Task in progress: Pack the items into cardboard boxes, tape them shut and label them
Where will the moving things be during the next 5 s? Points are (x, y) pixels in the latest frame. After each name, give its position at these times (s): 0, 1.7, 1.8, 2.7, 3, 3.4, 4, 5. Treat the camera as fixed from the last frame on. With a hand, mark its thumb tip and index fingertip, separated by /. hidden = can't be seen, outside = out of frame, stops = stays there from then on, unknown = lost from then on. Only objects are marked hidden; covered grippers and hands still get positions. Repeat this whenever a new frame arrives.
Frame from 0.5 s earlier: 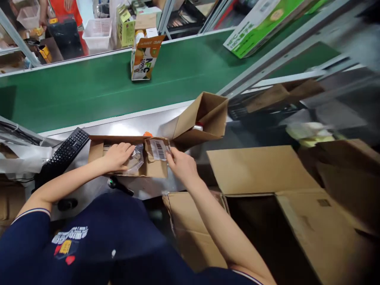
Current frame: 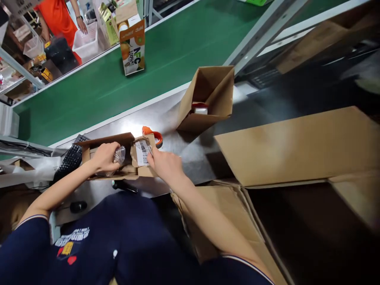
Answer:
small brown cardboard box: (118, 157) (114, 140) stops
item wrapped in clear plastic: (116, 157) (51, 198) (64, 194) (81, 183) (64, 194) (64, 194) (64, 194) (76, 194)
cardboard scrap with barcode label: (142, 153) (131, 133) (125, 129) (101, 181) (103, 200) (91, 205) (107, 203) hidden
left hand: (117, 162)/(120, 149) (12, 205)/(24, 191) (32, 198)/(43, 189) (67, 177)/(74, 176) (90, 214)/(89, 193) (86, 196)/(91, 192) (97, 212)/(97, 201) (93, 208)/(96, 205)
right hand: (151, 154)/(154, 152) (136, 136)/(139, 138) (127, 143)/(128, 142) (102, 181)/(106, 182) (107, 202)/(111, 192) (98, 208)/(90, 201) (107, 207)/(109, 198) (89, 207)/(91, 208)

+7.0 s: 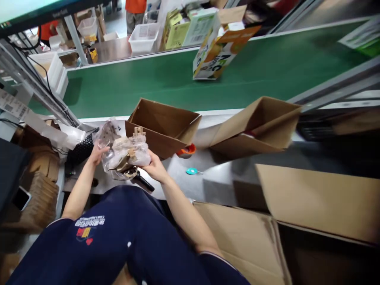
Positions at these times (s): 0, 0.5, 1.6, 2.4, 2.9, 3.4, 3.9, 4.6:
small brown cardboard box: (163, 128) (163, 128) (148, 142) (141, 144) (143, 148) (141, 151) (143, 149) (144, 149)
item wrapped in clear plastic: (123, 152) (177, 95) (153, 141) (136, 146) (138, 151) (140, 154) (142, 154) (144, 155)
left hand: (110, 142)/(104, 140) (149, 74)/(148, 69) (148, 149)/(160, 133) (160, 152)/(160, 144) (155, 158)/(164, 148) (151, 158)/(161, 153) (147, 155)/(154, 144) (149, 161)/(159, 152)
right hand: (131, 163)/(132, 151) (211, 121)/(211, 116) unknown

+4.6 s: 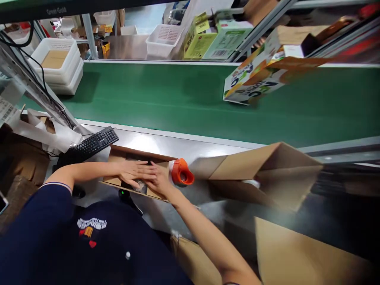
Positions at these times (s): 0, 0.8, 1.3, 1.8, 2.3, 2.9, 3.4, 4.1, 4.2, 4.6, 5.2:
small brown cardboard box: (138, 173) (137, 176) (136, 172) (136, 173) (136, 173) (127, 172) (129, 174) (133, 180) (131, 181) stops
orange tape dispenser: (182, 173) (182, 173) (182, 173) (182, 173) (182, 173) (182, 173) (178, 170) (123, 176) stops
left hand: (140, 188)/(154, 178) (136, 189)/(148, 183) (138, 169)/(133, 153) (138, 174)/(140, 156) (142, 173)/(141, 153) (108, 169)/(96, 153) (110, 172)/(101, 163) (111, 170)/(103, 162) (103, 163)/(100, 160) (108, 165)/(106, 177) (108, 166)/(106, 175)
right hand: (145, 177)/(139, 176) (146, 158)/(144, 151) (150, 172)/(150, 155) (140, 174)/(153, 156) (147, 174)/(162, 157) (138, 175)/(150, 159) (168, 168)/(173, 174) (122, 185)/(134, 186) (123, 186)/(134, 187) stops

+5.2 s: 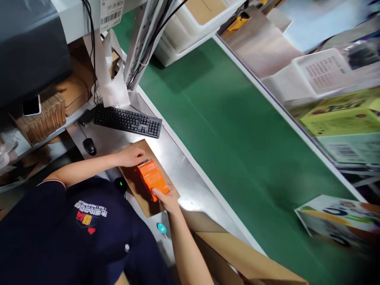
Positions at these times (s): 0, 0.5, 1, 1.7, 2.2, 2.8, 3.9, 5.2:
small brown cardboard box: (147, 178) (147, 178) (147, 178) (147, 178) (147, 178) (141, 177) (157, 184) (169, 192)
orange tape dispenser: (153, 179) (152, 171) (149, 169) (145, 165) (143, 165) (142, 166) (182, 222) (172, 214)
left hand: (148, 157)/(139, 163) (139, 145)/(135, 146) (122, 129)/(119, 132) (119, 129)/(114, 134) (126, 148)/(122, 152) (126, 151)/(133, 144) (145, 156)/(148, 147) (176, 175)/(178, 157)
right hand: (149, 189)/(154, 195) (148, 179)/(156, 187) (145, 171)/(157, 182) (143, 166)/(157, 178) (139, 166)/(154, 177) (138, 165)/(152, 176) (178, 226)/(187, 236) (170, 220)/(168, 219)

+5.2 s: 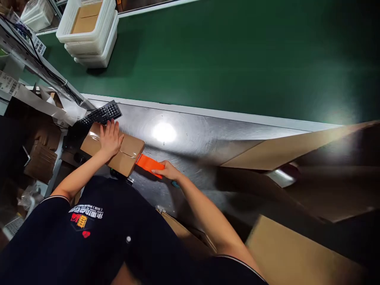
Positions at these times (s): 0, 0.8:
orange tape dispenser: (150, 165) (162, 178)
left hand: (124, 135)/(119, 122) (138, 141)/(130, 132)
right hand: (150, 172)/(160, 173) (161, 181)/(170, 185)

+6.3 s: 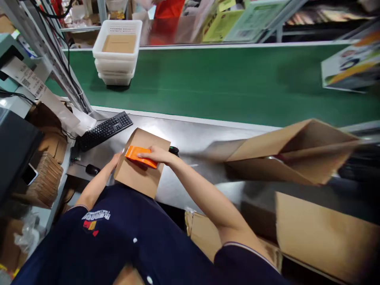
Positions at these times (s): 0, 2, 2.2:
small brown cardboard box: hidden (124, 156) (134, 158)
orange tape dispenser: (141, 157) (159, 161) (149, 157)
right hand: (135, 155)/(149, 158) (162, 166)/(170, 166) (147, 160)/(156, 160)

